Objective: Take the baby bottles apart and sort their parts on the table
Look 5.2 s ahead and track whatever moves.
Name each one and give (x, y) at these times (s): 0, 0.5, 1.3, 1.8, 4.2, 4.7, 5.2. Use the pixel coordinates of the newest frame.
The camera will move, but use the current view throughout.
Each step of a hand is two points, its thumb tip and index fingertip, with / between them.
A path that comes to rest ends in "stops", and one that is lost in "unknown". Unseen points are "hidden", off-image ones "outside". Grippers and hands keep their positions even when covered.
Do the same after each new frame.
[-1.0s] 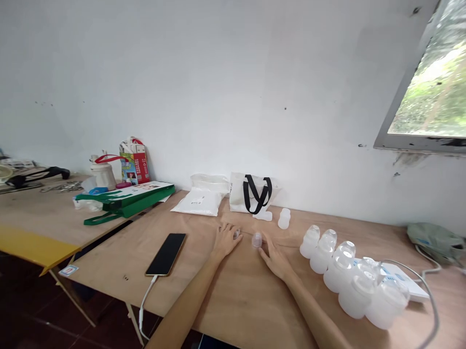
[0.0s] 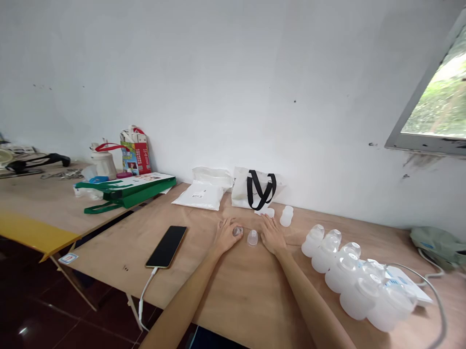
translucent baby bottle body: (267, 211) (266, 212) (272, 220) (261, 223) (243, 256) stops
translucent baby bottle body: (287, 215) (287, 215) (287, 215) (287, 215) (251, 221) (245, 233) (249, 236)
left hand: (241, 233)/(241, 229) (242, 235)/(239, 233) (232, 232)/(234, 230) (236, 238)/(243, 233) (235, 234)/(239, 223) stops
right hand: (265, 233)/(258, 220) (256, 219)/(259, 208) (267, 224)/(273, 212) (259, 231)/(261, 227) (248, 228)/(246, 223) (254, 242)/(244, 240) (263, 236)/(257, 228)

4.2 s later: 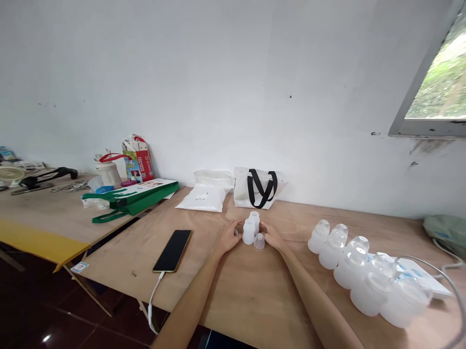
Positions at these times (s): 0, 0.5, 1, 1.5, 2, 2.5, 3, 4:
translucent baby bottle body: (248, 233) (248, 233) (248, 233) (248, 233) (248, 233) (248, 233) (248, 233) (251, 258)
translucent baby bottle body: (254, 221) (249, 233) (253, 236) (253, 236) (253, 236) (253, 236) (253, 236) (257, 239)
clear dome bottle cap: (260, 240) (260, 240) (260, 240) (273, 250) (289, 250) (293, 262) (296, 265) (296, 265)
clear dome bottle cap: (259, 244) (259, 244) (259, 244) (272, 253) (287, 252) (286, 248) (286, 248) hidden
left hand: (239, 234)/(243, 224) (241, 235)/(245, 230) (241, 234)/(243, 232) (241, 233)/(244, 233) (239, 233)/(241, 228) (246, 237)/(239, 226) (237, 228)/(235, 231) (240, 232)/(237, 236)
right hand: (252, 228)/(250, 223) (259, 241)/(249, 241) (268, 235)/(261, 227) (273, 244)/(273, 235) (292, 247)/(289, 241) (294, 262)/(290, 251) (275, 274)/(263, 266) (255, 254)/(260, 257)

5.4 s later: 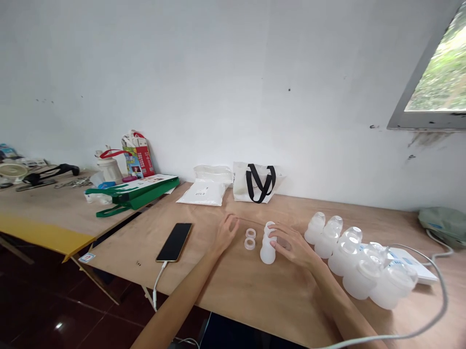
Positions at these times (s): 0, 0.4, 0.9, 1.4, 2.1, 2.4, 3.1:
clear silicone nipple: hidden (228, 224) (233, 227) (237, 229) stops
left hand: (238, 221)/(241, 219) (231, 225)/(229, 215) (235, 225)/(238, 223) (238, 224)/(242, 225) (235, 220)/(238, 222) (243, 238)/(242, 240) (234, 221)/(234, 221)
right hand: (272, 242)/(268, 240) (281, 232)/(270, 226) (275, 231)/(268, 224) (283, 232)/(279, 234) (286, 226)/(278, 230) (287, 226)/(277, 230) (288, 234)/(283, 224)

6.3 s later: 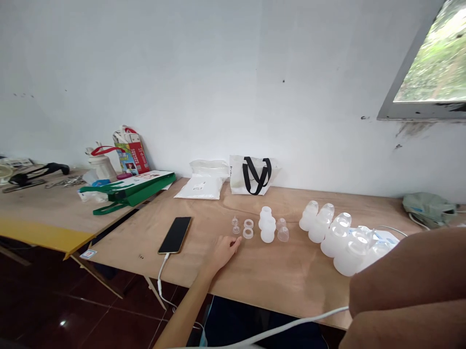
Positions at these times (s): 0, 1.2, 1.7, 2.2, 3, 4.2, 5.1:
white screw ring: (248, 233) (248, 233) (248, 233) (248, 233) (244, 241) (251, 230) (261, 240)
clear silicone nipple: (236, 230) (236, 230) (236, 230) (236, 230) (236, 234) (273, 243) (264, 242)
left hand: (241, 238)/(234, 253) (242, 238)/(236, 253) (241, 239)/(234, 254) (236, 241)/(239, 224) (244, 247)/(243, 247) (247, 228)/(252, 237) (263, 244)/(263, 237)

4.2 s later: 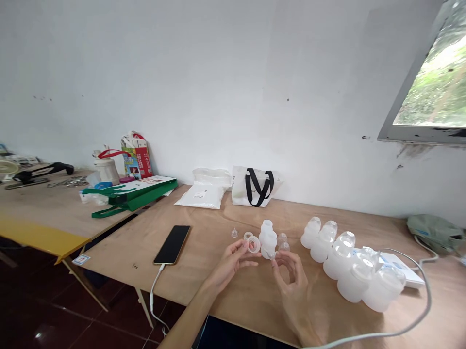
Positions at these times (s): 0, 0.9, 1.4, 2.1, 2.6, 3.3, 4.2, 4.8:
white screw ring: (253, 244) (262, 256) (261, 253) (259, 259) (261, 262) (259, 269) (263, 270) (263, 268)
clear silicone nipple: (275, 260) (266, 259) (262, 255) (260, 260) (261, 262) (259, 269) (263, 270) (263, 268)
left hand: (249, 242)/(253, 251) (264, 261)/(264, 252) (262, 253)/(268, 248) (262, 261)/(266, 256) (263, 258)/(266, 263) (260, 273)/(263, 273) (261, 274)/(268, 273) (259, 274)/(265, 278)
right hand: (275, 262)/(279, 254) (269, 267)/(260, 263) (261, 270)/(255, 254) (259, 275)/(250, 260) (261, 270)/(260, 262) (265, 272)/(259, 276) (266, 272)/(263, 275) (269, 275)/(263, 267)

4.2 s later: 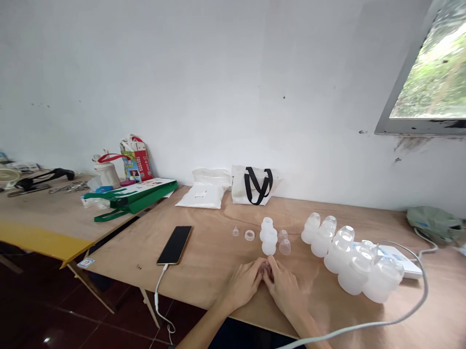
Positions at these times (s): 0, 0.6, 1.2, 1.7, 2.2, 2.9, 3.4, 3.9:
left hand: (262, 270)/(269, 270) (260, 270)/(267, 275) (261, 263)/(267, 262) (264, 269)/(269, 271) (263, 266)/(268, 262) (268, 263)/(269, 255) (266, 261)/(271, 255) (263, 264)/(265, 252)
right hand: (267, 269)/(265, 272) (270, 271)/(264, 264) (266, 265)/(262, 264) (269, 267)/(264, 268) (269, 265)/(264, 266) (267, 258)/(261, 258) (266, 259)/(261, 262) (266, 264)/(262, 261)

